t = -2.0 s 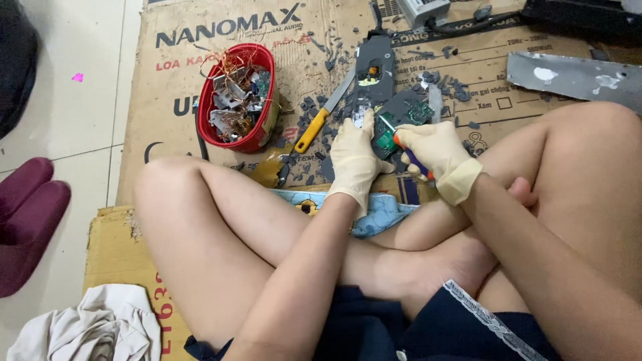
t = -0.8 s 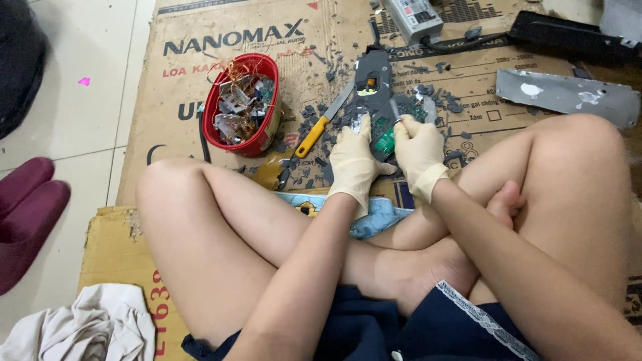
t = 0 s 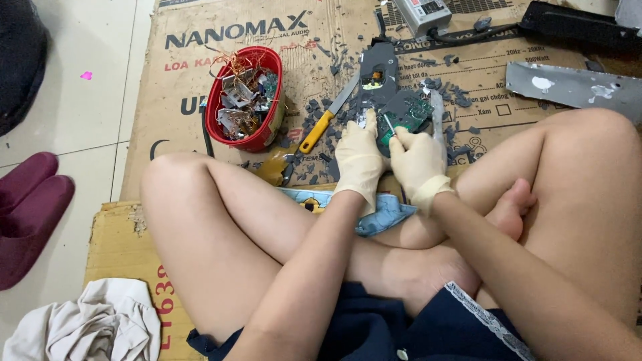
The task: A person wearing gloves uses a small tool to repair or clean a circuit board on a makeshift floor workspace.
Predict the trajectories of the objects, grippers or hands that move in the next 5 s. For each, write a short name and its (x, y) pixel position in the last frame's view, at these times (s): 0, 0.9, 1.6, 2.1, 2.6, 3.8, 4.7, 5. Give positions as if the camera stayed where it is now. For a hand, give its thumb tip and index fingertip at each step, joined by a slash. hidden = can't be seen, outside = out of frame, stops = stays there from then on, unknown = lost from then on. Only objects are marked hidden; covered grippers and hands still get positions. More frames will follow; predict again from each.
left hand: (394, 162)/(368, 111) (396, 110)/(381, 108) (386, 108)/(384, 104) (381, 101)/(381, 105) (377, 104)/(379, 108) (348, 110)/(352, 109) (395, 150)/(364, 112) (394, 161)/(366, 114)
right hand: (393, 140)/(398, 131) (394, 139)/(399, 129) (388, 140)/(393, 127) (387, 142)/(390, 132) (388, 142)/(391, 132) (388, 145)/(392, 133) (393, 140)/(398, 127) (407, 137)/(408, 128)

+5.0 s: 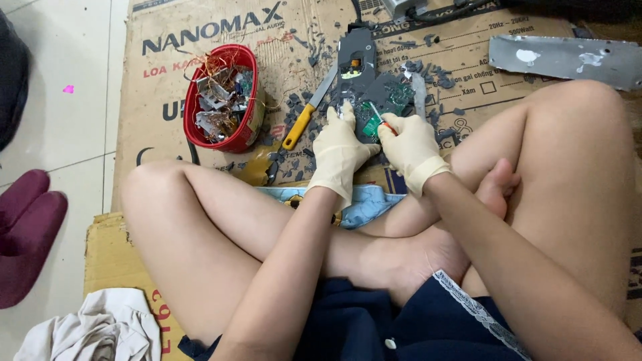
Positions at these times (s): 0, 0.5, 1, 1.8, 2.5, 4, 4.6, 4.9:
orange and blue screwdriver: (389, 129) (393, 118) (392, 116) (376, 100) (399, 112) (395, 116) (389, 133) (385, 132)
left hand: (377, 150)/(346, 104) (371, 152)/(347, 104) (370, 153)/(345, 106) (372, 155)/(347, 102) (369, 97)/(365, 102) (380, 159)/(348, 121) (380, 161)/(346, 129) (375, 161)/(341, 120)
right hand: (388, 124)/(391, 115) (383, 120)/(385, 110) (386, 123)/(385, 115) (372, 109)/(365, 94) (396, 114)/(397, 102) (388, 124)/(385, 111) (385, 131)/(384, 120) (378, 131)/(380, 121)

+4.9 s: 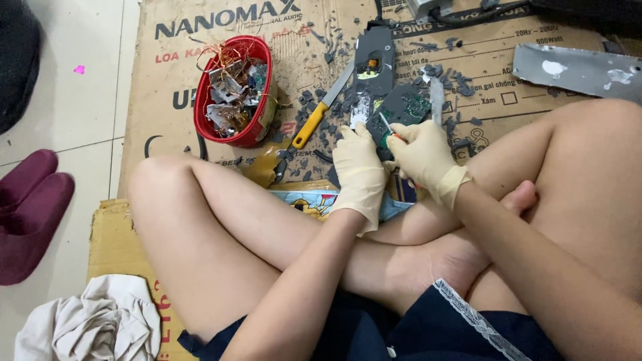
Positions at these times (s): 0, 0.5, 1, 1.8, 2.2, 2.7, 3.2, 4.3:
orange and blue screwdriver: (398, 139) (397, 139) (390, 132) (392, 133) (391, 131) (402, 135) (403, 129) (420, 122)
left hand: (385, 167)/(354, 123) (361, 139)/(354, 119) (357, 135)/(352, 120) (362, 130)/(352, 120) (387, 159)/(351, 121) (395, 159)/(356, 126) (383, 149)/(362, 140) (381, 148)/(363, 137)
right hand: (391, 138)/(393, 127) (387, 135)/(387, 128) (387, 146)/(388, 121) (384, 142)/(383, 120) (388, 139)/(387, 126) (387, 116)/(384, 122) (393, 127)/(394, 111) (409, 120)/(404, 110)

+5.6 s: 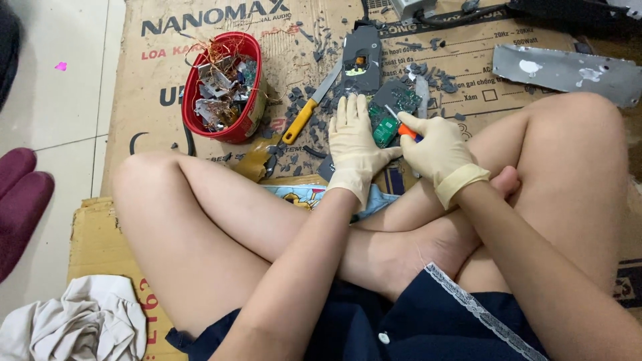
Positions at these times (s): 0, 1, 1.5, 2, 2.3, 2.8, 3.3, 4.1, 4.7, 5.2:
orange and blue screwdriver: (407, 131) (403, 132) (420, 121) (417, 123) (415, 120) (411, 123) (412, 123) (406, 126) (425, 84) (403, 124)
left hand: (404, 152)/(360, 97) (396, 144)/(364, 99) (396, 144)/(364, 100) (396, 145)/(362, 101) (395, 145)/(361, 102) (396, 145)/(362, 101) (397, 144)/(360, 99) (394, 145)/(361, 101) (399, 158)/(374, 106) (386, 150)/(345, 104)
right hand: (402, 139)/(398, 115) (401, 140)/(403, 121) (414, 129)/(409, 109) (409, 132)/(405, 110) (414, 128)/(408, 113) (407, 132)/(401, 117) (404, 136)/(405, 119) (401, 132)/(398, 110) (420, 88)/(422, 80) (396, 128)/(390, 111)

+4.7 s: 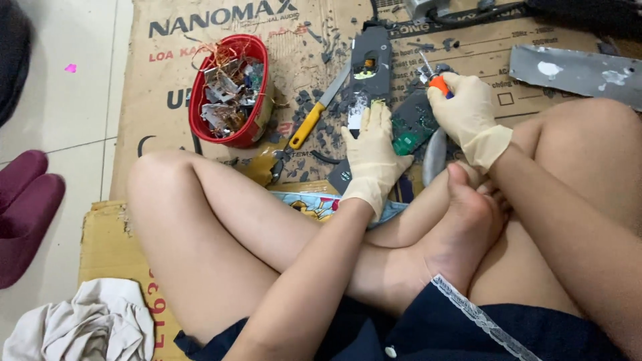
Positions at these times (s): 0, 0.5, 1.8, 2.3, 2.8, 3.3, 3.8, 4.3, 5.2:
orange and blue screwdriver: (439, 85) (416, 129) (419, 125) (419, 135) (415, 136) (414, 134) (415, 133) (411, 133) (410, 126)
green circuit board in gray coating: (403, 144) (384, 132) (384, 130) stops
left hand: (410, 162)/(385, 108) (396, 153)/(355, 105) (398, 150)/(355, 105) (393, 151)/(357, 109) (389, 152)/(356, 106) (389, 152)/(355, 105) (390, 151)/(353, 104) (392, 151)/(355, 105) (394, 148)/(354, 102)
right hand: (433, 90)/(436, 81) (408, 133)/(402, 115) (414, 131)/(409, 113) (410, 140)/(405, 122) (403, 139)/(400, 121) (407, 137)/(400, 124) (403, 136)/(404, 121) (401, 136)/(396, 116) (399, 128)/(393, 110)

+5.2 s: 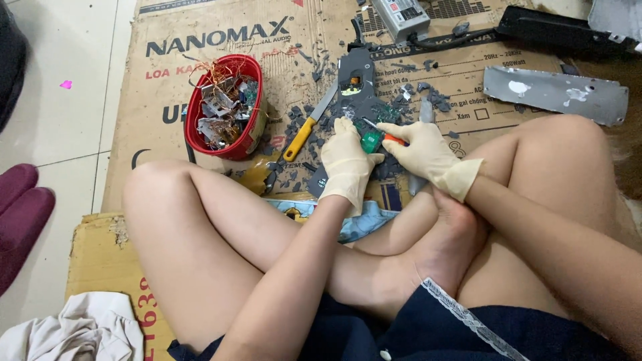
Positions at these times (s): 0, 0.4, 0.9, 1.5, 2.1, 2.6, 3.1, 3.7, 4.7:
left hand: (381, 161)/(342, 118) (382, 160)/(343, 119) (383, 160)/(343, 119) (382, 160)/(343, 119) (381, 161)/(344, 120) (376, 134)/(341, 114) (372, 127)/(383, 116) (375, 115)/(380, 102) (341, 90)/(336, 80)
right hand: (385, 142)/(379, 126) (387, 131)/(385, 123) (389, 136)/(387, 125) (394, 147)/(393, 131) (387, 142)/(385, 128) stops

